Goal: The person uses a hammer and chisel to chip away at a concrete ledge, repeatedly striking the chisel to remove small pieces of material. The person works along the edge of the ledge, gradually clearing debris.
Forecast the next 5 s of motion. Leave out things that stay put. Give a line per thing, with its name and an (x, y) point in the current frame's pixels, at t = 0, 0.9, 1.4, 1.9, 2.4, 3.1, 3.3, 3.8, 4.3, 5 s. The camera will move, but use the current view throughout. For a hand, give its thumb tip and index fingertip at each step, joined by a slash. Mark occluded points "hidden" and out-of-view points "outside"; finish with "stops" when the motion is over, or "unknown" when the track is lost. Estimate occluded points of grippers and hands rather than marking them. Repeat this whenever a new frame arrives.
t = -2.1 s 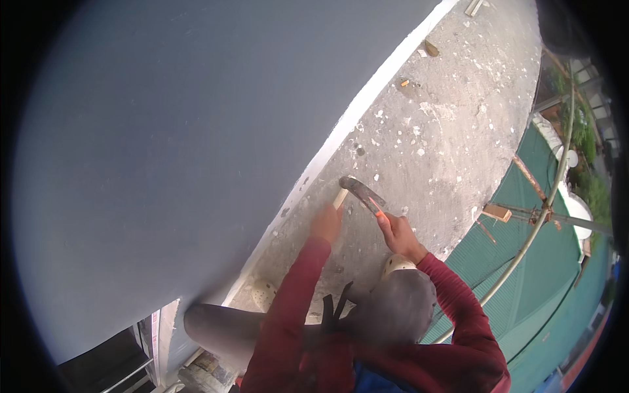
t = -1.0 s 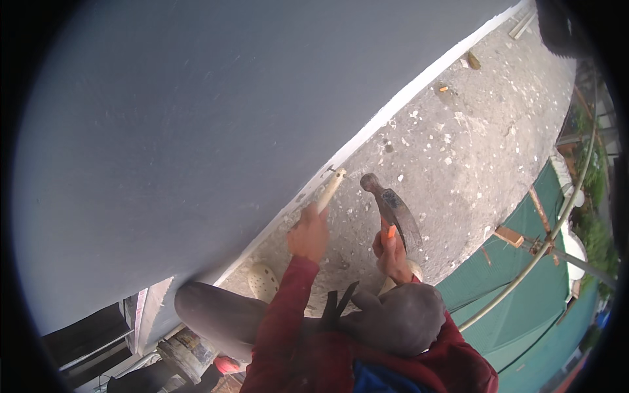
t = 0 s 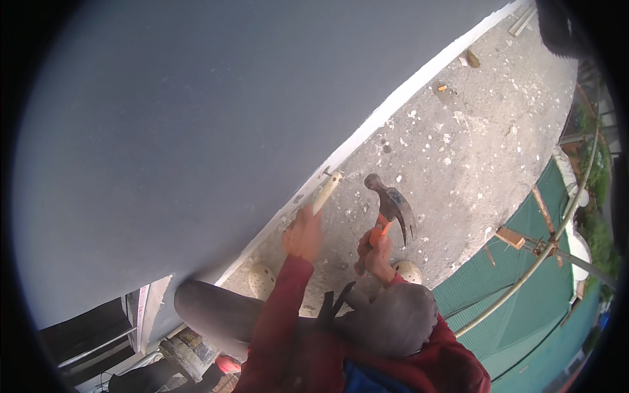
claw hammer with orange handle: (383, 222) (362, 208) (386, 226) (361, 210) (382, 227) (357, 211) (378, 215) (375, 209) (379, 222) (381, 227)
right hand: (380, 231)/(365, 245) (370, 227)/(354, 244) (386, 243)/(361, 245) (364, 229)/(350, 247) (378, 231)/(357, 245) (371, 223)/(354, 241) (373, 223)/(356, 240) (379, 225)/(365, 245) (377, 231)/(354, 242) (377, 232)/(356, 246)

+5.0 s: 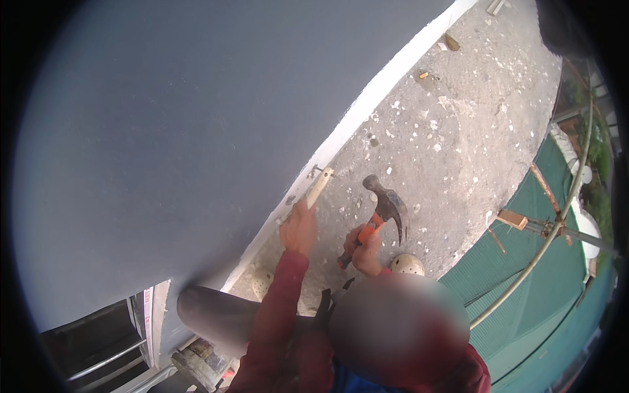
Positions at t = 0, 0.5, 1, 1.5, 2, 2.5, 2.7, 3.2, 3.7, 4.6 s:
claw hammer with orange handle: (375, 221) (360, 203) (350, 206) (362, 202) (380, 217) (345, 203) (371, 218) (381, 227) (356, 199) (389, 207)
cream-handled nail chisel: (317, 189) (316, 189) (313, 191) (320, 202) (319, 187) (312, 190) (315, 187) (314, 186) (312, 187) (354, 190)
left hand: (314, 209)/(304, 206) (313, 210)/(302, 206) (314, 208)/(303, 207) (318, 217)/(309, 218) (314, 208)/(304, 202) (308, 205)/(299, 203) (309, 205)/(299, 205) (313, 205)/(302, 209) (311, 204)/(301, 207) (347, 201)/(341, 190)
right hand: (371, 226)/(352, 243) (366, 219)/(350, 238) (361, 220)/(347, 239) (367, 215)/(354, 238) (377, 227)/(357, 243) (352, 222)/(343, 244) (369, 231)/(352, 243) (381, 238)/(354, 242) (360, 213)/(348, 237) (395, 217)/(400, 233)

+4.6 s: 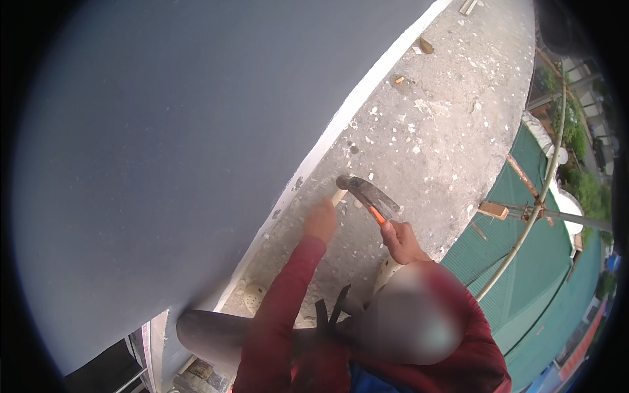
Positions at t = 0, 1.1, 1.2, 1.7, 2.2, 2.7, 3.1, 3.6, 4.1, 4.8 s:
claw hammer with orange handle: (374, 212) (351, 220) (351, 221) (363, 221) (367, 222) (357, 229) (361, 233) (347, 219) (367, 229) (328, 209)
cream-handled nail chisel: (337, 197) (305, 208) (300, 205) (302, 202) (303, 206) (305, 203) (302, 200) (300, 199) stops
left hand: (331, 208)/(324, 199) (301, 231)/(291, 225) (299, 228)/(289, 223) (302, 224)/(292, 222) (299, 229)/(289, 222) (300, 223)/(290, 217) (298, 219)/(288, 218) (297, 217)/(287, 218) (296, 221)/(285, 219) (300, 221)/(292, 223)
right hand: (382, 221)/(387, 235) (356, 234)/(351, 253) (358, 235)/(352, 255) (364, 231)/(346, 250) (371, 237)/(350, 248) (356, 236)/(337, 249) (365, 237)/(342, 249) (356, 232)/(338, 250) (368, 240)/(346, 253) (341, 224)/(336, 244)

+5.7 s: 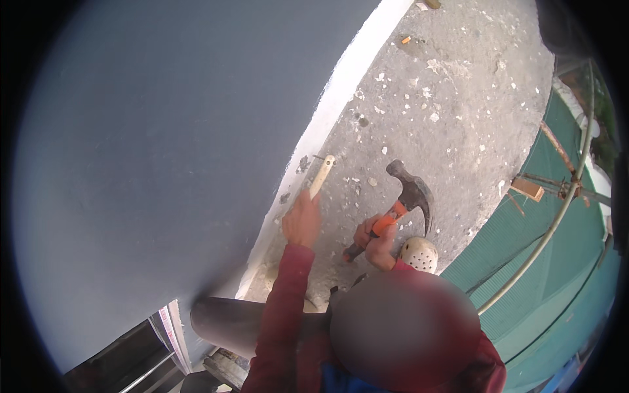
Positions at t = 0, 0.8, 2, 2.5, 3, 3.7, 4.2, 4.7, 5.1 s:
claw hammer with orange handle: (396, 212) (356, 183) (373, 190) (363, 181) (392, 185) (389, 188) (386, 195) (358, 183) (357, 185)
right hand: (387, 217)/(362, 228) (371, 195)/(356, 218) (377, 198)/(358, 218) (375, 194)/(359, 217) (394, 201)/(369, 216) (388, 201)/(367, 219) (387, 201)/(363, 218) (369, 195)/(356, 218) (371, 199)/(359, 220)

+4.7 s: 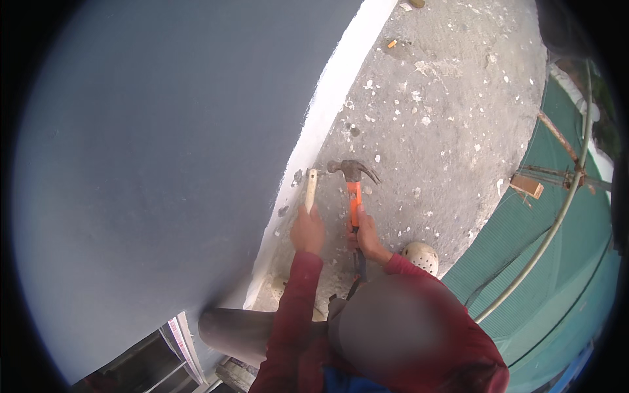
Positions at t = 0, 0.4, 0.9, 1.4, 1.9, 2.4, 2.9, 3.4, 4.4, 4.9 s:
claw hammer with orange handle: (354, 195) (353, 197) (372, 189) (404, 193) (353, 189) (371, 181) (387, 196) (367, 206) (358, 209) (357, 204)
cream-handled nail chisel: (310, 192) (310, 191) (312, 190) (315, 189) (314, 191) (320, 191) (335, 194) (335, 196) (307, 199) (313, 195)
left hand: (315, 207)/(308, 213) (316, 208)/(308, 212) (317, 206)/(309, 211) (320, 206)/(313, 212) (320, 205)/(314, 210) (330, 205)/(334, 215) (337, 213)/(329, 212) (339, 209)/(330, 208) (309, 215)/(301, 213) (316, 211)/(310, 216)
right hand: (365, 206)/(354, 229) (368, 209)/(358, 230) (380, 203)/(365, 224) (389, 204)/(369, 223) (368, 196)/(359, 221) (380, 193)/(373, 220) (395, 214)/(394, 234) (366, 210)/(384, 220) (363, 225)/(360, 242) (362, 221)/(354, 241)

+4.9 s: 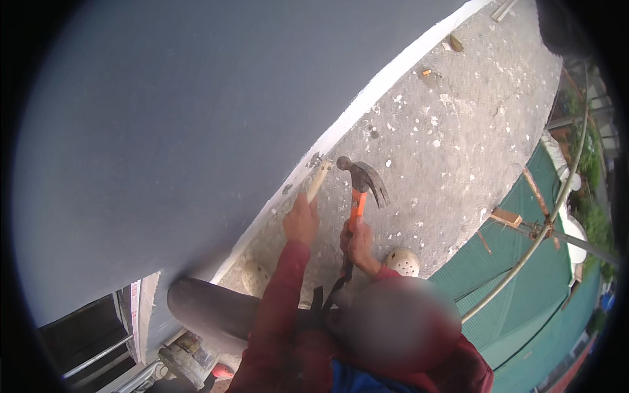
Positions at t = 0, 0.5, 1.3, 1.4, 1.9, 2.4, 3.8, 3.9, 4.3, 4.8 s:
claw hammer with orange handle: (358, 200) (368, 214) (351, 200) (362, 201) (353, 200) (360, 197) (365, 196) (364, 197) (363, 198) (372, 213)
cream-handled nail chisel: (316, 183) (316, 182) (316, 180) (316, 180) (316, 179) (317, 178) (298, 205) (305, 200) (301, 193) (315, 174)
left hand: (315, 199)/(306, 202) (316, 198)/(307, 201) (315, 196)/(303, 199) (314, 196)/(303, 199) (315, 198)/(303, 199) (315, 196)/(303, 197) (297, 216)/(285, 215) (299, 214)/(287, 213) (298, 209)/(286, 209) (306, 190)/(294, 190)

